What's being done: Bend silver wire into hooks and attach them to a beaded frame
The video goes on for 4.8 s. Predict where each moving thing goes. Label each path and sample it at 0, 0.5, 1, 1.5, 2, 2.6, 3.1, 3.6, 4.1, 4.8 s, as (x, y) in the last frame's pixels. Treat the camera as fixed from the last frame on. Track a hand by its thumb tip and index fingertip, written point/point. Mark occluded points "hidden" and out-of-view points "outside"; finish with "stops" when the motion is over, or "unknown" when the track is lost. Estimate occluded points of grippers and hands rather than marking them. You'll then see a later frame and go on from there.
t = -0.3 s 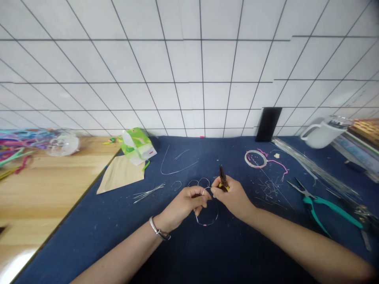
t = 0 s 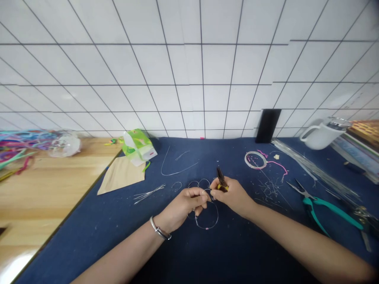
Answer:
yellow-handled needle-nose pliers: (222, 181) (219, 186) (217, 189) (218, 191) (220, 189) (222, 190) (221, 195) (222, 196) (220, 193) (216, 186)
silver wire frame with pink bead: (207, 214) (207, 213) (205, 209) (206, 212) (206, 212) (205, 214) (204, 215) (202, 212) (212, 212) (208, 205)
left hand: (209, 196)/(209, 202) (208, 198)/(208, 199) (207, 191)/(206, 202) (207, 196)/(207, 201) (205, 199)/(205, 200) (206, 198)/(203, 199) (205, 197)/(203, 199) (207, 201)/(205, 203) (206, 196)/(206, 202) (202, 195)/(202, 200)
right hand: (215, 193)/(214, 191) (213, 198)/(212, 197) (213, 197)/(212, 194) (214, 198)/(211, 193) (215, 197)/(212, 192) (210, 199)/(211, 194) (209, 199)/(210, 195) (209, 198)/(208, 197) (210, 195)/(212, 197) (222, 185)/(220, 183)

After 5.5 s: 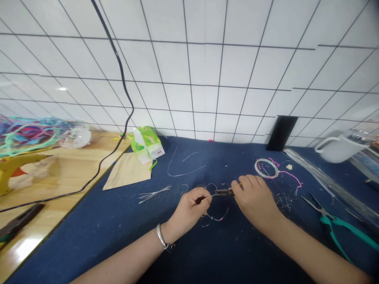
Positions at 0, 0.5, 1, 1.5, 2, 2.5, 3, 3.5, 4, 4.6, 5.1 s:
yellow-handled needle-nose pliers: (227, 192) (225, 193) (224, 192) (218, 171) (214, 160) (215, 162) (215, 163) (216, 162) (216, 162) (219, 160) (217, 163)
silver wire frame with pink bead: (217, 208) (217, 207) (217, 205) (212, 182) (207, 170) (208, 171) (207, 169) (207, 166) (208, 166) (207, 172) (206, 170)
left hand: (209, 200)/(211, 205) (206, 201)/(212, 204) (208, 197)/(212, 201) (201, 178)/(204, 182) (197, 166)/(201, 170) (197, 168)/(201, 172) (199, 166)/(201, 171) stops
right hand: (239, 189)/(236, 188) (238, 190)/(235, 190) (235, 190)/(234, 191) (229, 169)/(229, 169) (225, 159)/(223, 154) (225, 161)/(223, 157) (228, 161)/(225, 157) (229, 161)/(225, 156) (227, 162)/(226, 159) (226, 162)/(227, 162) (226, 163)/(226, 164)

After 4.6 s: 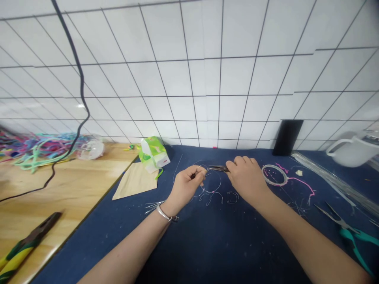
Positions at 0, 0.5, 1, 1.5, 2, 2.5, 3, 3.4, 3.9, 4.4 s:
yellow-handled needle-nose pliers: (223, 168) (220, 171) (220, 171) (221, 170) (220, 171) (221, 172) (229, 166) (222, 180) (220, 185) (220, 183)
silver wire frame with pink bead: (210, 181) (209, 179) (207, 176) (207, 177) (207, 175) (206, 175) (208, 184) (202, 204) (201, 211) (205, 206)
left hand: (204, 172)/(206, 177) (203, 174)/(204, 179) (203, 175)/(205, 179) (201, 173)/(203, 178) (202, 175)/(205, 178) (202, 178)/(205, 178) (204, 172)/(205, 178) (204, 181)/(201, 187) (203, 189)/(204, 193) (204, 184)/(204, 189)
right hand: (230, 170)/(231, 169) (229, 171)/(230, 172) (229, 171)/(230, 174) (227, 171)/(230, 171) (228, 171)/(231, 173) (228, 173)/(231, 175) (233, 166)/(235, 167) (221, 182)/(219, 181) (217, 187)/(213, 186) (220, 180)/(216, 178)

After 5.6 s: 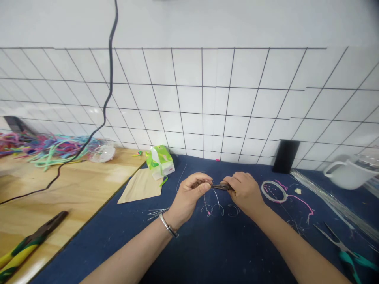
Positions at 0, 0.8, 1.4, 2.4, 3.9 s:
yellow-handled needle-nose pliers: (226, 186) (225, 188) (223, 187) (234, 178) (230, 178)
silver wire frame with pink bead: (211, 202) (213, 208) (211, 207) (228, 188) (216, 193)
left hand: (210, 184)/(211, 180) (209, 182)/(208, 186) (206, 180)/(206, 185) (220, 165)/(220, 170) (228, 173)/(223, 175)
right hand: (227, 183)/(226, 182) (225, 184)/(225, 182) (225, 184)/(227, 184) (233, 177)/(232, 175) (237, 176)/(235, 171)

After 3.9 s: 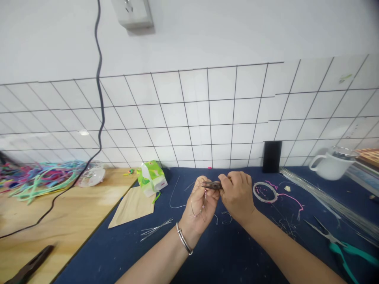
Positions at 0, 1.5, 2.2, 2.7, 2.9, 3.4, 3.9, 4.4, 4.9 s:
yellow-handled needle-nose pliers: (216, 185) (220, 183) (221, 184) (222, 184) (224, 180) (222, 184) (222, 186) (223, 185) (222, 182)
silver wire frame with pink bead: (200, 203) (212, 200) (211, 197) (212, 194) (210, 193) (207, 197) (206, 198) (206, 198) (208, 193)
left hand: (210, 182)/(206, 184) (205, 181)/(203, 181) (207, 183)/(201, 182) (204, 182)/(199, 180) (204, 181)/(199, 180) (204, 183)/(200, 183) (205, 185)/(201, 186) (206, 186)/(203, 185) (206, 183)/(207, 187)
right hand: (221, 182)/(221, 178) (220, 182)/(220, 177) (220, 183)/(221, 176) (218, 184)/(219, 176) (223, 180)/(222, 176) (220, 185)/(222, 186) (221, 187)/(222, 188) (225, 185)/(225, 185) (228, 179)/(231, 183)

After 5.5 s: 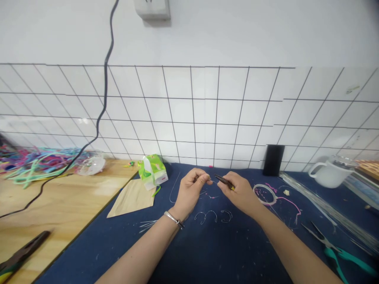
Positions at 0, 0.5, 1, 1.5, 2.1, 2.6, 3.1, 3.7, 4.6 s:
yellow-handled needle-nose pliers: (227, 182) (224, 181) (230, 180) (226, 183) (226, 185) (225, 183) (225, 183) (223, 182) (219, 190)
silver wire frame with pink bead: (210, 189) (207, 185) (209, 187) (210, 190) (210, 190) (210, 189) (209, 192) (210, 191) (205, 205)
left hand: (208, 175)/(208, 178) (203, 173)/(204, 175) (206, 177)/(206, 179) (207, 178)/(208, 180) (208, 179)/(209, 182) (207, 178)/(208, 181) (207, 178)/(208, 181) (208, 176)/(207, 180) (203, 176)/(201, 184)
right hand: (220, 183)/(222, 188) (217, 185)/(229, 187) (223, 182)/(233, 187) (220, 186)/(232, 192) (220, 188)/(232, 192) (220, 187)/(231, 189) (219, 188)/(231, 190) (220, 186)/(233, 186) (215, 193)/(216, 199)

